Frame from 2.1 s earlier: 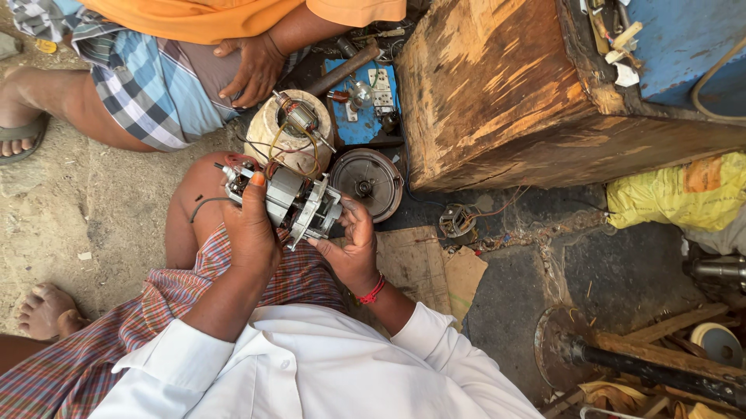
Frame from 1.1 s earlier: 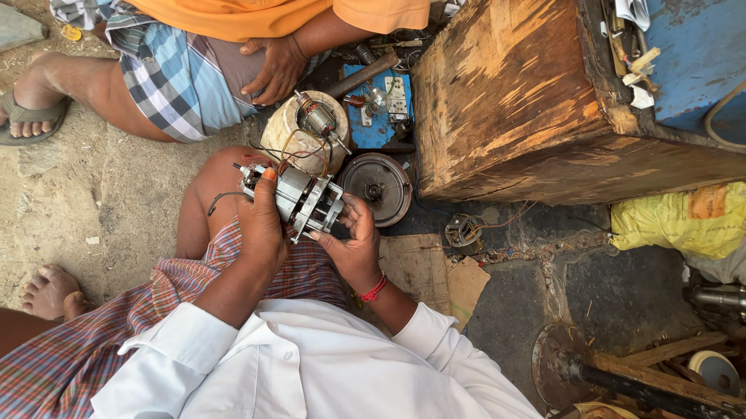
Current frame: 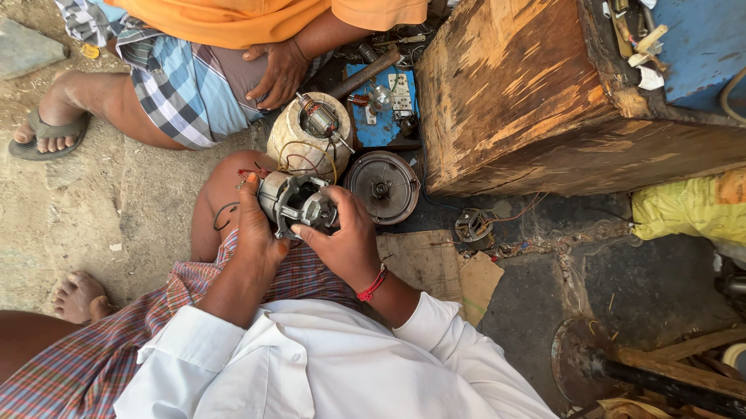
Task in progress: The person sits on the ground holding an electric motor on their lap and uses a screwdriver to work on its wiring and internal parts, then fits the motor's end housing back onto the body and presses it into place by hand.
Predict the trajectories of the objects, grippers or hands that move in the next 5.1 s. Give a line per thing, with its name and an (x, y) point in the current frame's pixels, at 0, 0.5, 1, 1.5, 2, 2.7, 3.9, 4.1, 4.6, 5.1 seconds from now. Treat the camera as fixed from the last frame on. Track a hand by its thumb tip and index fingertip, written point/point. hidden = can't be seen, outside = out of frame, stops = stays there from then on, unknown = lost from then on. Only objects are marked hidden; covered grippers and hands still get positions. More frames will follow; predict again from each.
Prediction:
electric motor body with wires: (277, 193) (271, 193) (268, 193) (263, 191) (251, 189) stops
gray metal motor end housing: (309, 209) (302, 209) (292, 210) (283, 209) (263, 203) (254, 205) (252, 208) (254, 207) (252, 209) (275, 204)
left hand: (250, 173)/(279, 175) (243, 174)/(276, 176) (240, 172)/(274, 170) (232, 174)/(268, 170) (215, 174)/(252, 164) (212, 176)/(253, 167) (215, 175)/(255, 168) (215, 177)/(260, 168) (214, 178)/(258, 170) (210, 177)/(245, 165)
right hand: (296, 229)/(324, 189) (292, 231)/(314, 188) (295, 236)/(298, 195) (294, 236)/(281, 203) (277, 231)/(263, 182) (266, 236)/(249, 188) (263, 244)/(246, 191) (265, 244)/(249, 190) (263, 248)/(249, 194) (284, 237)/(293, 178)

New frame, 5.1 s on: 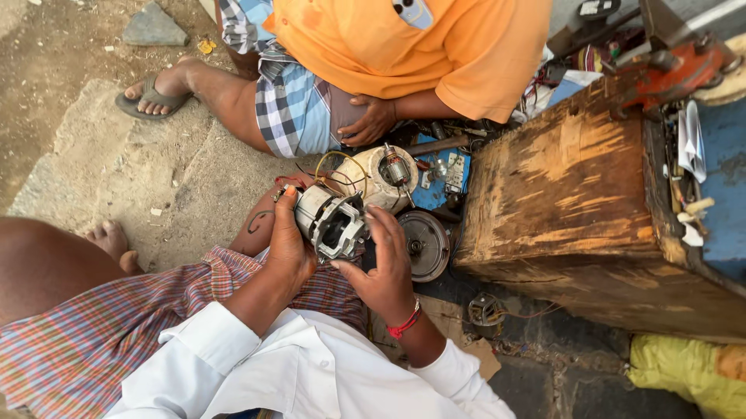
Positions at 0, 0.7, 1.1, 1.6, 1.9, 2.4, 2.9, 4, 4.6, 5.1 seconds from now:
electric motor body with wires: (314, 211) (310, 208) (313, 212) (308, 216) (308, 221) (307, 223) (318, 232) (317, 219) (322, 218) (316, 222)
gray metal motor end housing: (343, 229) (343, 230) (346, 235) (346, 244) (345, 248) (345, 250) (356, 258) (350, 241) stops
left hand: (289, 187)/(318, 187) (284, 195)/(299, 185) (291, 202)/(290, 179) (286, 224)/(279, 176) (285, 232)/(273, 173) (285, 236)/(277, 180) (313, 263)/(280, 183) (326, 230)/(279, 181) (334, 233)/(286, 182) (317, 238)/(278, 179)
right hand: (336, 261)/(369, 214) (342, 259)/(365, 221) (344, 261)/(370, 229) (338, 272)/(374, 237) (336, 273)/(372, 238) (335, 274)/(369, 242) (336, 272)/(374, 245) (342, 268)/(369, 224) (352, 269)/(371, 221) (354, 273)/(371, 223)

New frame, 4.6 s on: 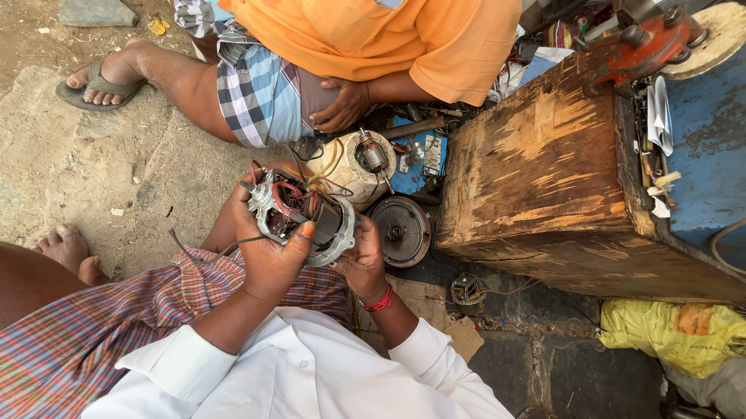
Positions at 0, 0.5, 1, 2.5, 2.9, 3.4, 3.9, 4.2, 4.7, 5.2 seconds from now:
electric motor body with wires: (297, 212) (291, 216) (286, 215) (285, 210) (286, 213) (286, 222) (285, 214) (287, 212) (285, 216) (278, 213)
gray metal motor end housing: (336, 234) (331, 236) (326, 237) (327, 235) (328, 236) (327, 245) (325, 240) (323, 238) (325, 241) (318, 238)
left hand: (311, 227)/(256, 175) (293, 234)/(247, 173) (280, 235)/(234, 170) (270, 221)/(238, 172) (269, 226)/(245, 170) (267, 239)/(242, 170) (269, 220)/(247, 169) (266, 215)/(255, 177) (265, 225)/(247, 173) (253, 212)/(263, 183)
right hand: (332, 261)/(349, 210) (335, 265)/(349, 212) (331, 267)/(347, 210) (331, 266)/(345, 211) (329, 269)/(350, 217) (319, 269)/(352, 241) (321, 267)/(349, 235) (321, 267)/(346, 230) (320, 268)/(345, 237) (316, 264)/(341, 236)

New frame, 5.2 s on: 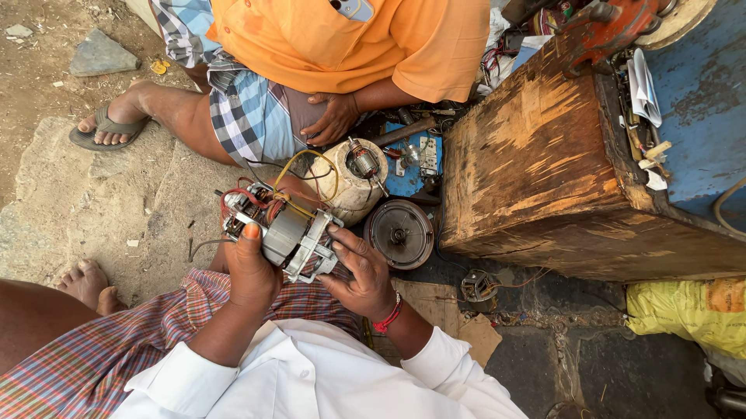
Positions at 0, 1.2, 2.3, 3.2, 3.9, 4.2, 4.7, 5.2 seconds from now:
gray metal motor end housing: (315, 249) (326, 239) (307, 232) (322, 235) (306, 234) (303, 231) (303, 226) (296, 224)
left hand: (248, 229)/(258, 202) (235, 201)/(261, 200) (226, 204)/(246, 200) (244, 206)/(226, 197) (243, 209)/(241, 201) (242, 203)/(262, 202) (243, 200)/(276, 200) (235, 197)/(270, 192)
right hand: (317, 275)/(335, 245) (334, 264)/(346, 218) (315, 262)/(326, 213) (328, 263)/(341, 215) (314, 262)/(324, 215) (312, 258)/(324, 211) (308, 248)/(318, 203) (299, 248)/(310, 197)

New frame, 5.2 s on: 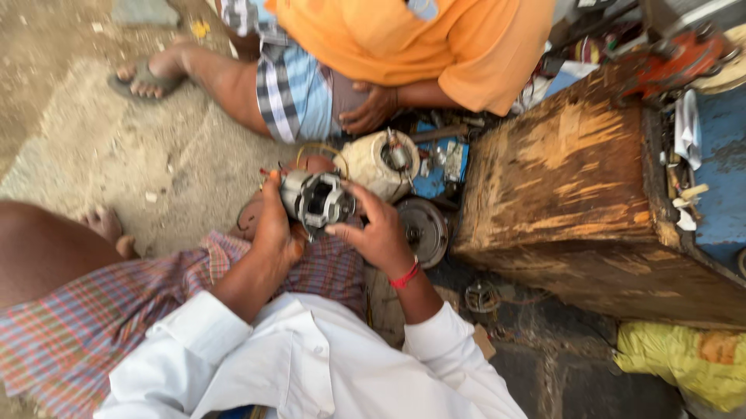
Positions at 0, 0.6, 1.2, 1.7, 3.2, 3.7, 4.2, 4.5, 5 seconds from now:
electric motor body with wires: (300, 192) (298, 195) (295, 197) (296, 198) (264, 191) (255, 205) stops
gray metal motor end housing: (328, 204) (319, 207) (310, 207) (310, 207) (250, 205) (242, 222) (246, 236) (252, 232) (281, 221)
left hand: (270, 168)/(303, 169) (267, 175)/(309, 172) (260, 180)/(306, 180) (258, 178)/(303, 177) (224, 171)/(258, 163) (213, 180)/(249, 175) (212, 187)/(253, 183) (214, 184)/(258, 180) (216, 186)/(264, 178)
right hand: (327, 227)/(345, 179) (319, 243)/(329, 188) (311, 244)/(313, 190) (309, 242)/(315, 187) (342, 224)/(356, 185) (317, 234)/(328, 191) (308, 241)/(321, 204) (310, 248)/(324, 206) (289, 269)/(318, 207)

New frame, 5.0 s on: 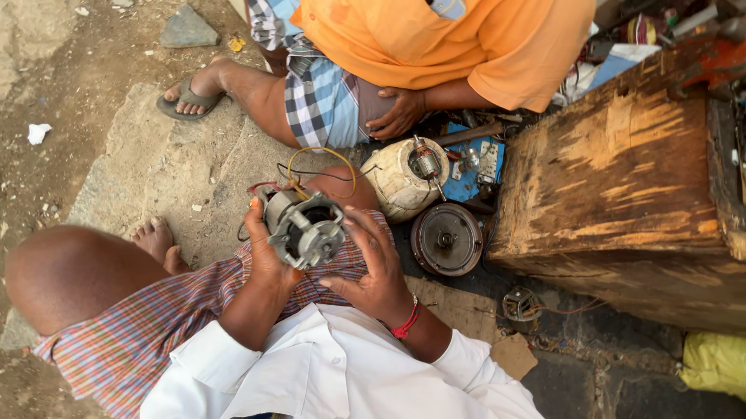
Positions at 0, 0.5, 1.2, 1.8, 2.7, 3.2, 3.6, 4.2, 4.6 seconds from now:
electric motor body with wires: (287, 215) (305, 218) (313, 231) (319, 237) (281, 209) (288, 211) (286, 213) (286, 207) (283, 205)
gray metal motor end housing: (311, 234) (336, 238) (355, 261) (359, 262) (311, 222) (302, 226) (298, 224) (300, 219) (305, 214)
left hand: (251, 201)/(296, 191) (275, 204)/(306, 192) (275, 252)/(287, 188) (286, 252)/(290, 188) (246, 196)/(289, 186) (253, 198)/(300, 188) (251, 195)/(296, 187) stops
right hand: (319, 282)/(345, 221) (315, 277)/(356, 213) (319, 282)/(375, 238) (321, 281)/(381, 238) (306, 265)/(334, 196) (312, 257)/(315, 211) (302, 255)/(316, 208) (292, 249)/(319, 198) (300, 240)/(323, 185)

